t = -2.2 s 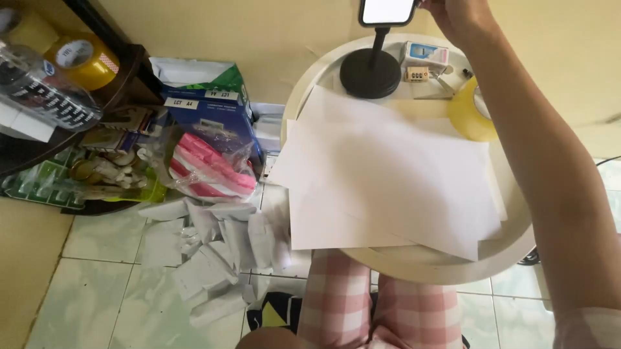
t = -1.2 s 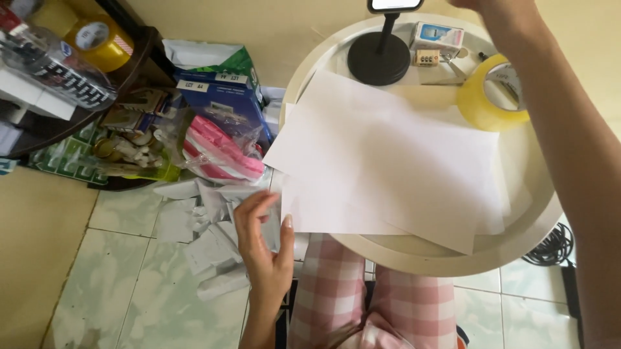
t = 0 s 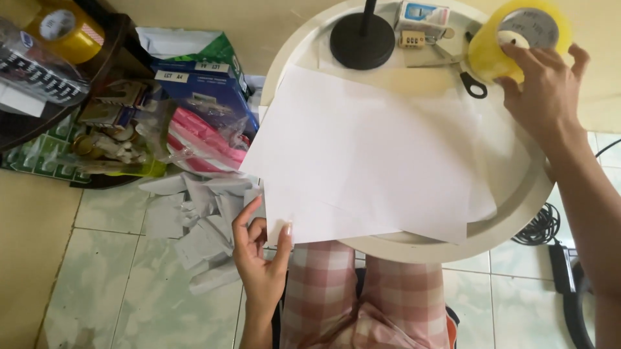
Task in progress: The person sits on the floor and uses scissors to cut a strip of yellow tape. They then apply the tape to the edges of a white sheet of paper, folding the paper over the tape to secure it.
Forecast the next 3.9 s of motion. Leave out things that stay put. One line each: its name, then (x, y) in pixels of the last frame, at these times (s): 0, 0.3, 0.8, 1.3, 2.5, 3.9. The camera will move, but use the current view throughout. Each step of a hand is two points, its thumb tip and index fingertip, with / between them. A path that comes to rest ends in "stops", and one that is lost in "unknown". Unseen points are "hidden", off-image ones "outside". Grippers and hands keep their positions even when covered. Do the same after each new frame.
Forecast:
yellow tape roll: (519, 41) (509, 37) (509, 38) (509, 38) (509, 34) (437, 143)
white paper sheets: (364, 158) (362, 157) (358, 161) (349, 160) (365, 181) (365, 181)
left hand: (288, 232)/(261, 201) (288, 234)/(267, 200) (289, 227)/(280, 208) (306, 237)/(292, 216) (274, 260)/(231, 238) (403, 133)/(400, 128)
right hand: (507, 78)/(504, 43) (504, 74)/(504, 37) (431, 111)/(442, 77) (422, 128)/(432, 92) (501, 77)/(508, 43) (425, 188)/(443, 175)

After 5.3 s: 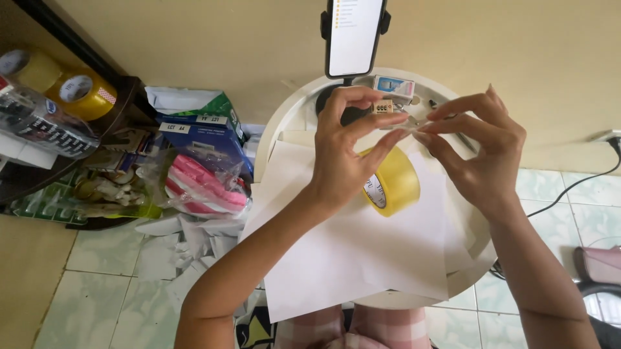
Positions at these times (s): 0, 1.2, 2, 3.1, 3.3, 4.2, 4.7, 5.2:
yellow tape roll: (389, 180) (385, 188) (387, 181) (377, 189) stops
left hand: (405, 134)/(406, 118) (413, 148)/(414, 142) (406, 139)/(400, 140) (406, 158)/(403, 153) stops
right hand: (417, 138)/(426, 135) (425, 153)/(434, 143) (447, 120)/(448, 102) (337, 26)/outside (343, 25)/outside (352, 64)/(351, 62) (366, 56)/(362, 53) (376, 33)/(378, 17)

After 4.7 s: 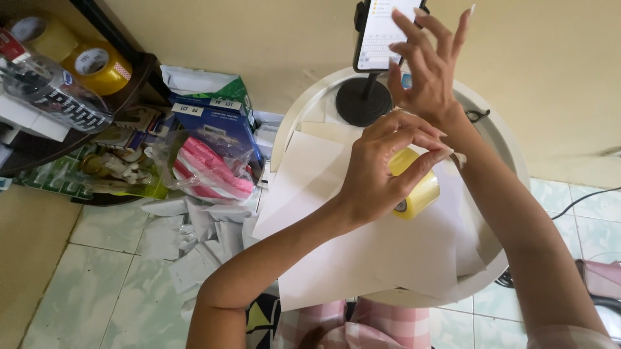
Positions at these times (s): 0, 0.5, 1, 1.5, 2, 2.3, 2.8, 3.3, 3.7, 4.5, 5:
yellow tape roll: (411, 185) (413, 184) (411, 182) (399, 179) (393, 173) (394, 172) stops
black-handled scissors: (465, 122) (465, 122) (465, 122) (465, 122) (460, 130) (462, 126) (533, 138) hidden (482, 150) (474, 147) (492, 140)
left hand: (442, 159)/(441, 154) (441, 159)/(441, 155) (440, 154)/(436, 151) (429, 127)/(422, 126) (422, 121)/(421, 119) (416, 124)/(422, 117) (406, 119)/(423, 111) (412, 106)/(427, 111) (410, 106)/(425, 113) (418, 123)/(430, 104) (419, 118)/(415, 63)
right hand: (395, 55)/(393, 51) (410, 32)/(415, 15) (447, 80)/(452, 57) (451, 155)/(457, 140) (468, 154)/(467, 109) (470, 149)/(465, 110) (541, 186)/(532, 121) (506, 182)/(488, 128) (517, 177)/(493, 126) (535, 158)/(512, 129) (543, 179)/(524, 119)

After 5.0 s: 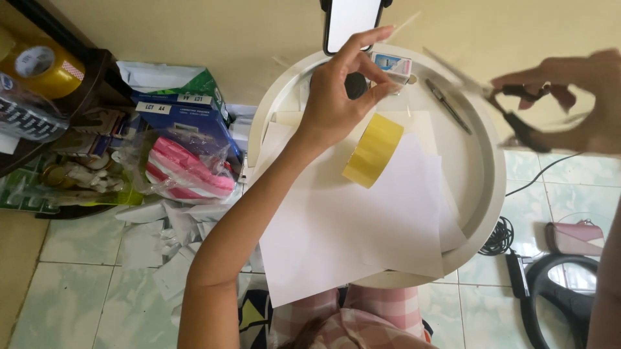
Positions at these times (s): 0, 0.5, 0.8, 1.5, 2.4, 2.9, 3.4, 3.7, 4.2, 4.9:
black-handled scissors: (488, 93) (453, 112) (451, 110) (452, 113) (503, 96) (467, 117) (460, 115) (460, 114) (465, 116) (470, 117)
left hand: (399, 93)/(390, 34) (398, 87)/(391, 32) (394, 81)/(390, 29) (398, 99)/(378, 17) (394, 110)/(353, 17) (393, 110)/(356, 24) (389, 104)/(360, 27) (389, 106)/(366, 31) (391, 110)/(378, 41) (386, 114)/(371, 35)
right hand: (522, 146)/(501, 87) (487, 148)/(471, 97) (489, 141)/(472, 99) (497, 132)/(478, 103) (536, 144)/(523, 60) (487, 158)/(465, 104) (489, 151)/(460, 103) (488, 145)/(458, 106) (492, 137)/(467, 107) (493, 133)/(470, 105)

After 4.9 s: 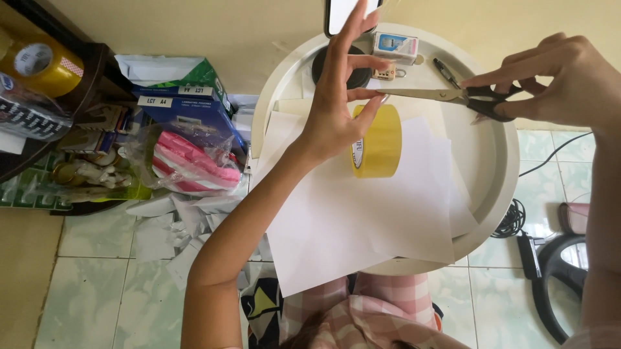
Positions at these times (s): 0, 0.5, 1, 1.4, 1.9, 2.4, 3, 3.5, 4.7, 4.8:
yellow tape roll: (376, 142) (373, 142) (375, 144) (375, 143) (376, 142) (378, 144) (378, 144) (378, 144) (481, 70) (494, 65)
black-handled scissors: (452, 96) (477, 91) (436, 99) (431, 99) (434, 101) (435, 97) (420, 104) (425, 104) (412, 104) (412, 104)
left hand: (382, 98)/(359, 12) (376, 97)/(335, 8) (375, 100)/(337, 8) (377, 100)/(335, 11) (374, 101)/(339, 12) (397, 119)/(381, 47) (400, 128)/(372, 47) (400, 140)/(366, 56) (234, 104)/(171, 36) (237, 102)/(175, 33)
right hand: (497, 113)/(471, 84) (524, 132)/(493, 69) (489, 129)/(454, 86) (483, 125)/(451, 88) (480, 120)/(454, 91) (483, 114)/(455, 87) (455, 121)/(440, 105) (441, 123)/(442, 100) (477, 118)/(483, 86) (491, 100)/(503, 78)

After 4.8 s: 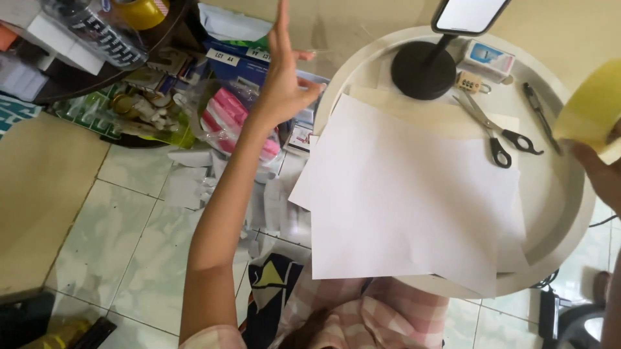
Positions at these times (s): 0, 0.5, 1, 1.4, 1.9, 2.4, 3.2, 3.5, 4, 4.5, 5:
yellow tape roll: (594, 107) (581, 106) (574, 103) (570, 100) (561, 99) (557, 97) (554, 97) (554, 98) (553, 95) stops
left hand: (313, 85)/(284, 4) (318, 82)/(295, 7) (326, 87)/(299, 15) (328, 92)/(292, 20) (312, 80)/(273, 14) (317, 93)/(289, 23) (326, 101)/(278, 32) (298, 78)/(260, 36) (308, 105)/(269, 54) (310, 111)/(272, 59) (318, 113)/(270, 61)
right hand: (572, 142)/(593, 123) (567, 138)/(590, 126) (559, 136)/(574, 121) (551, 135)/(564, 118) (548, 139)/(559, 119) (547, 136)/(555, 115) stops

